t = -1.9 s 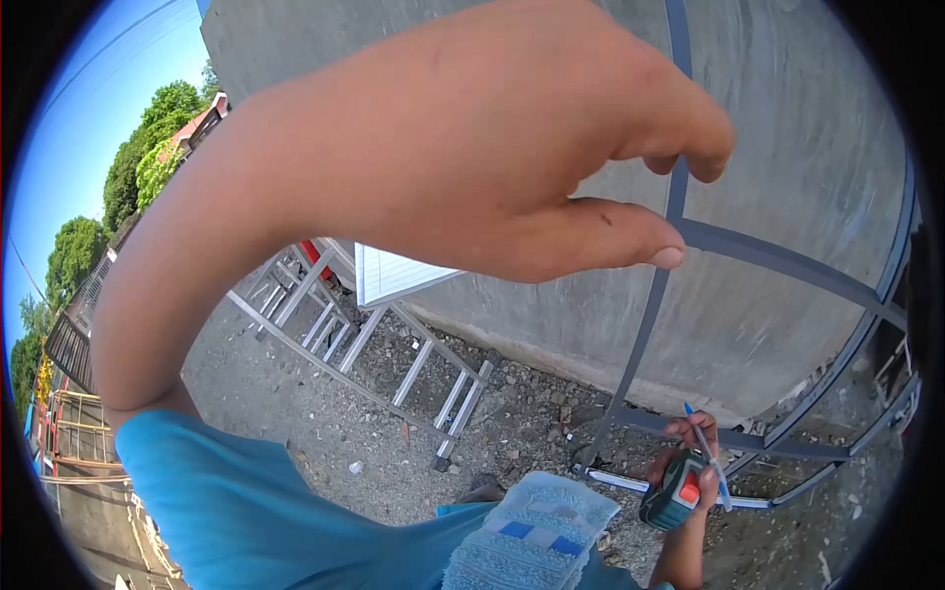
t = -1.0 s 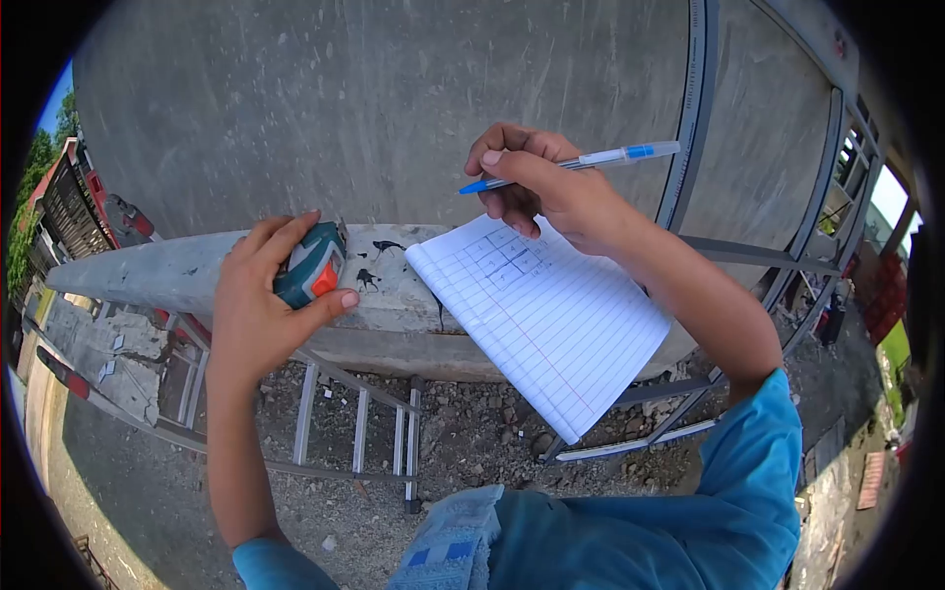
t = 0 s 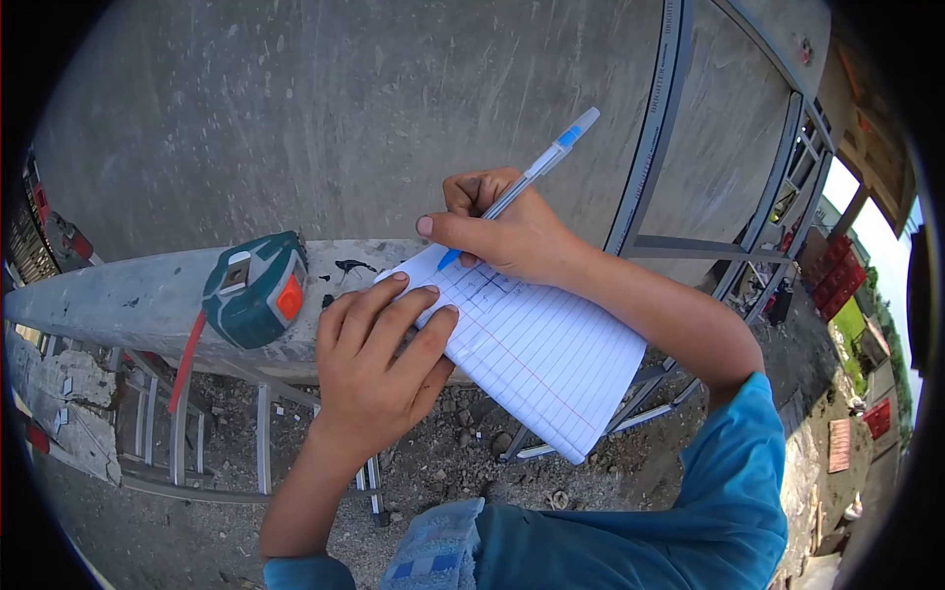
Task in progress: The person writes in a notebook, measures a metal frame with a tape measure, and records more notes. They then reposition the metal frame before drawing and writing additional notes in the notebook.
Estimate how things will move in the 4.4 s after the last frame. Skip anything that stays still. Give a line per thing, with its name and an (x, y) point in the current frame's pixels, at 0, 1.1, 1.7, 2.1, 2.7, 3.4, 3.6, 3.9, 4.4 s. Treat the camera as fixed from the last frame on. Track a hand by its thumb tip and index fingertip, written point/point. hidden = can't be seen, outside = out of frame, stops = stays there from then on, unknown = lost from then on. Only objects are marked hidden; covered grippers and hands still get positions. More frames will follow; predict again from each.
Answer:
left hand: (443, 355)/(445, 316) (438, 352)/(444, 315) (434, 354)/(448, 315) (431, 353)/(446, 315) (426, 352)/(447, 315) (421, 350)/(446, 316) (421, 350)/(445, 316) (424, 350)/(441, 316) (433, 345)/(437, 317)
right hand: (423, 221)/(480, 231) (420, 245)/(481, 247) (426, 243)/(488, 244) (425, 245)/(487, 253) (435, 234)/(487, 244) (441, 237)/(492, 242) (445, 238)/(485, 241) (441, 239)/(484, 243) (442, 249)/(502, 257)

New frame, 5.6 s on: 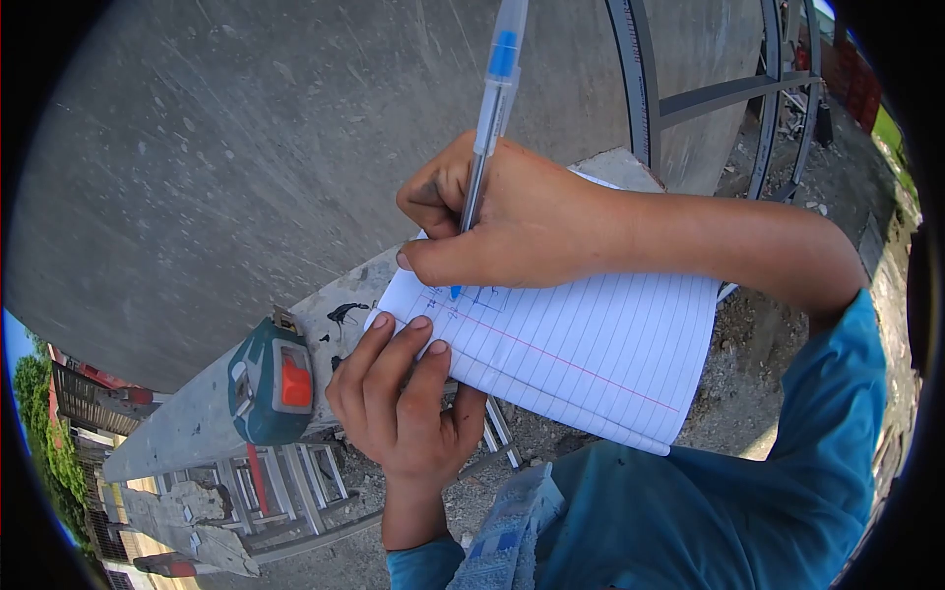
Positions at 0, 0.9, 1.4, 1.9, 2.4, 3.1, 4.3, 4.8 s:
teal and orange tape measure: (272, 381) (272, 381) (272, 381) (272, 381) (272, 381) (272, 381) (279, 371) (673, 565)
clear and blue ballpoint pen: (486, 142) (480, 135) (521, 166) (521, 159) (517, 155) (508, 150) (860, 189) (857, 425)
left hand: (459, 361)/(441, 352) (458, 362)/(441, 351) (458, 363)/(440, 351) (459, 360)/(437, 352) (461, 357)/(443, 352) (461, 358)/(443, 350) (304, 393)/(227, 357) outside
right hand: (416, 259)/(482, 233) (411, 253)/(487, 229) (441, 292)/(516, 262) (445, 279)/(519, 253) (445, 265)/(517, 240) (454, 271)/(520, 244) (874, 126)/(828, 76) (827, 498)/(842, 415)

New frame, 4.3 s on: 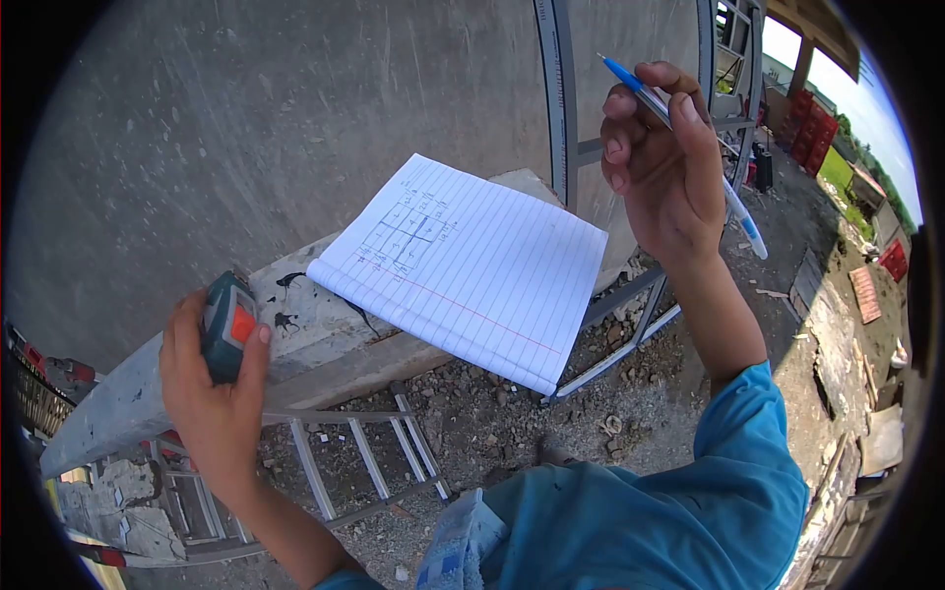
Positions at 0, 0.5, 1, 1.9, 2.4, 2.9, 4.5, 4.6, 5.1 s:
teal and orange tape measure: (229, 326) (614, 505) (764, 313) (743, 309) (777, 123) (766, 50) hidden hidden hidden
clear and blue ballpoint pen: (685, 145) (750, 345) (789, 291) (741, 278) (782, 132) (750, 21) hidden (801, 113) (779, 165)
left hand: (251, 333)/(193, 294) (652, 544)/(598, 515) (778, 335)/(757, 291) (723, 239)/(716, 232) outside outside unknown
right hand: (694, 97)/(648, 74) (746, 423)/(723, 329) (771, 302)/(759, 274) (737, 296)/(727, 294) (778, 129)/(778, 118) (764, 37)/(763, 35) unknown

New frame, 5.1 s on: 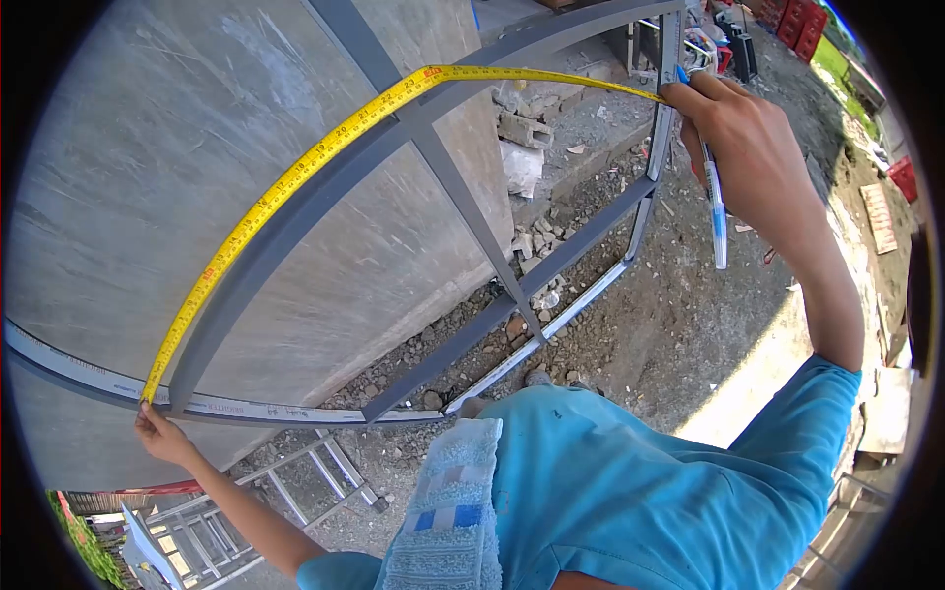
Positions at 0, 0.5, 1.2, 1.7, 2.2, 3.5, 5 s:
teal and orange tape measure: hidden hidden hidden hidden (700, 305) (614, 361) (597, 376)
clear and blue ballpoint pen: (710, 170) (714, 203) (687, 247) (677, 259) (677, 281) (587, 349) (576, 360)
left hand: (144, 402)/(146, 409) (150, 402)/(152, 411) (219, 414)/(222, 421) (221, 417)/(215, 422) (263, 415)/(261, 405) (360, 423)/(360, 415) (390, 421)/(393, 417)
right hand: (709, 130)/(691, 111) (734, 143)/(723, 120) (690, 202)/(676, 182) (689, 215)/(676, 198) (675, 261)/(665, 246) (602, 335)/(605, 333) (591, 352)/(594, 352)

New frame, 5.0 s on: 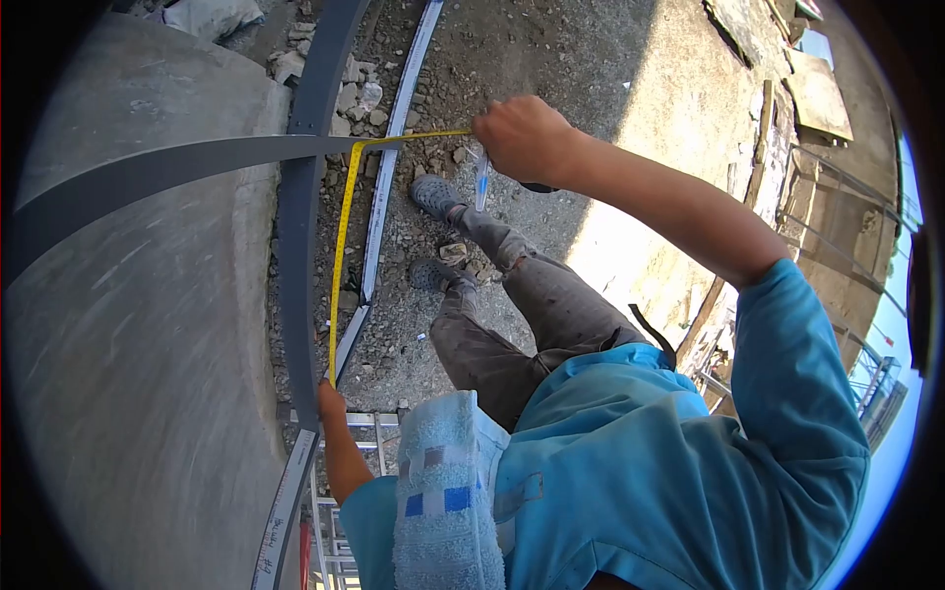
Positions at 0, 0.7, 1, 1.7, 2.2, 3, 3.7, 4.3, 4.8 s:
teal and orange tape measure: (537, 177) (598, 209) (487, 324) outside outside outside stops
clear and blue ballpoint pen: (483, 171) (561, 181) (560, 381) outside outside stops
left hand: (332, 393)/(330, 386) (386, 399)/(380, 397) (414, 441)/(385, 450) outside outside outside stops
right hand: (499, 143)/(504, 140) (558, 197)/(557, 187) (540, 349)/(520, 313) outside outside outside stops

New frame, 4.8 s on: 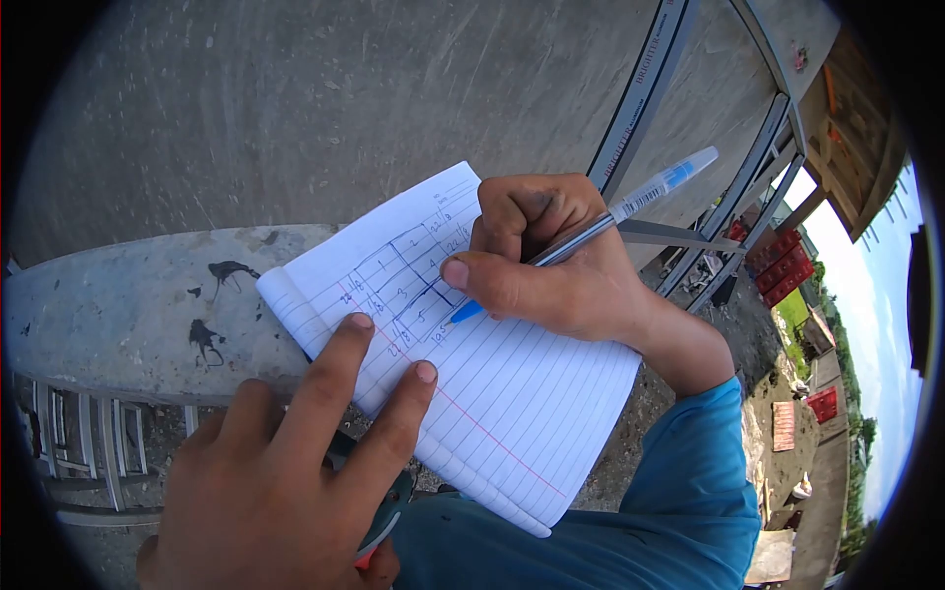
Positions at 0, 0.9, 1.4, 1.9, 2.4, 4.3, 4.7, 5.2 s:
clear and blue ballpoint pen: (585, 235) (593, 232) (592, 231) (595, 227) (609, 206) (573, 580) hidden hidden
left hand: (329, 523)/(420, 386) (350, 532)/(409, 390) (350, 534)/(407, 390) (348, 537)/(403, 391) (343, 530)/(418, 392) (610, 578)/(630, 534) (677, 339)/(672, 329) (681, 287)/(661, 272)
right hand: (453, 280)/(536, 271) (460, 280)/(542, 276) (460, 275)/(545, 272) (459, 273)/(545, 269) (483, 227)/(556, 245) (578, 570)/(573, 567) (584, 586)/(580, 587) outside

